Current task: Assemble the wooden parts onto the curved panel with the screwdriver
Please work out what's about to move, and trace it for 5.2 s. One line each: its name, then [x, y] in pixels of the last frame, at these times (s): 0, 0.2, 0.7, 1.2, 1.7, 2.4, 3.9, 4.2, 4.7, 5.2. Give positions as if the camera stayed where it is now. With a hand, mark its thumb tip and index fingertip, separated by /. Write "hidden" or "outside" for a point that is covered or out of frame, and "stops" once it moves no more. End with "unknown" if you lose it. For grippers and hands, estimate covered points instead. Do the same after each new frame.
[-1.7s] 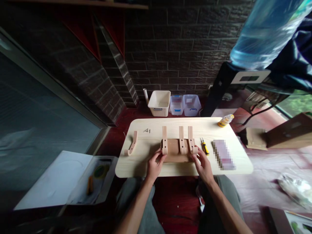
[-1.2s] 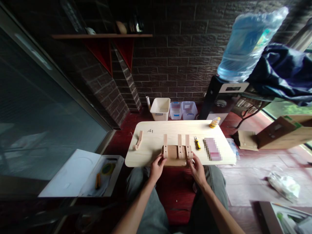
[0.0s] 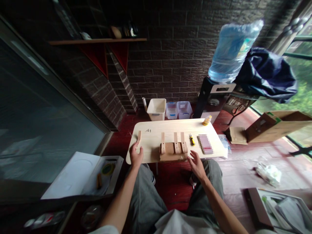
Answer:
curved wooden hook: [138, 140] [137, 141] [138, 139] [140, 134] [158, 133] [164, 134] [170, 143] stops
left hand: [143, 149]/[141, 144] [137, 146]/[130, 143] [137, 146]/[133, 144] [139, 141]/[138, 140] [157, 144]/[155, 142] [166, 147]/[165, 143] [172, 153]/[171, 149] [172, 154]/[172, 149] [171, 153]/[172, 149] [168, 156]/[164, 145]

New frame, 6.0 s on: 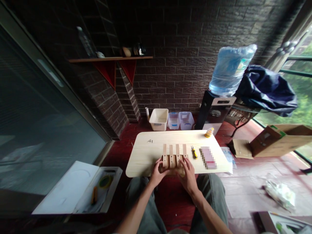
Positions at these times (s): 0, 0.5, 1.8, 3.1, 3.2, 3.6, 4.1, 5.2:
curved wooden hook: [165, 156] [165, 156] [165, 156] [165, 156] [166, 155] [165, 155] [149, 147] [144, 148]
left hand: [168, 170]/[164, 164] [165, 168]/[164, 164] [165, 168]/[164, 165] [164, 168]/[162, 163] [164, 167]/[163, 161] [165, 165]/[165, 161] [150, 156]/[150, 153] [168, 169]/[162, 162]
right hand: [178, 172]/[180, 161] [173, 167]/[172, 164] [174, 176]/[171, 168] [177, 180]/[173, 171] [175, 179]/[172, 169] [175, 178]/[172, 169] [177, 174]/[175, 168] [192, 166]/[192, 161]

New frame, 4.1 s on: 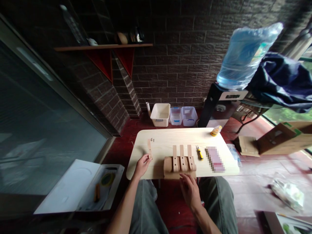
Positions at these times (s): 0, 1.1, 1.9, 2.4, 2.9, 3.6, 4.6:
curved wooden hook: [175, 159] [175, 159] [180, 156] stops
left hand: [152, 159]/[151, 155] [172, 175]/[165, 166] [165, 162]/[163, 160] [166, 166]/[166, 162] [167, 169]/[166, 163] [167, 160]/[165, 154] [170, 155]/[171, 150]
right hand: [182, 181]/[179, 175] [199, 171]/[198, 165] [191, 188]/[188, 184] [198, 191]/[196, 187] [202, 176]/[190, 169] [206, 162]/[198, 156] [198, 155]/[194, 149]

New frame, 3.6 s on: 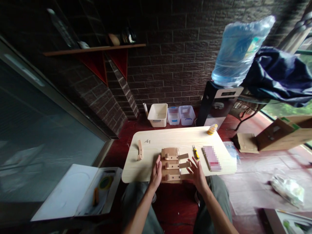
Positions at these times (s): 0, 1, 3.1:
left hand: [160, 162]/[160, 156] [163, 157]/[165, 152] [148, 138]/[147, 138]
right hand: [200, 163]/[192, 157] [192, 155]/[188, 150] [201, 155]/[195, 152]

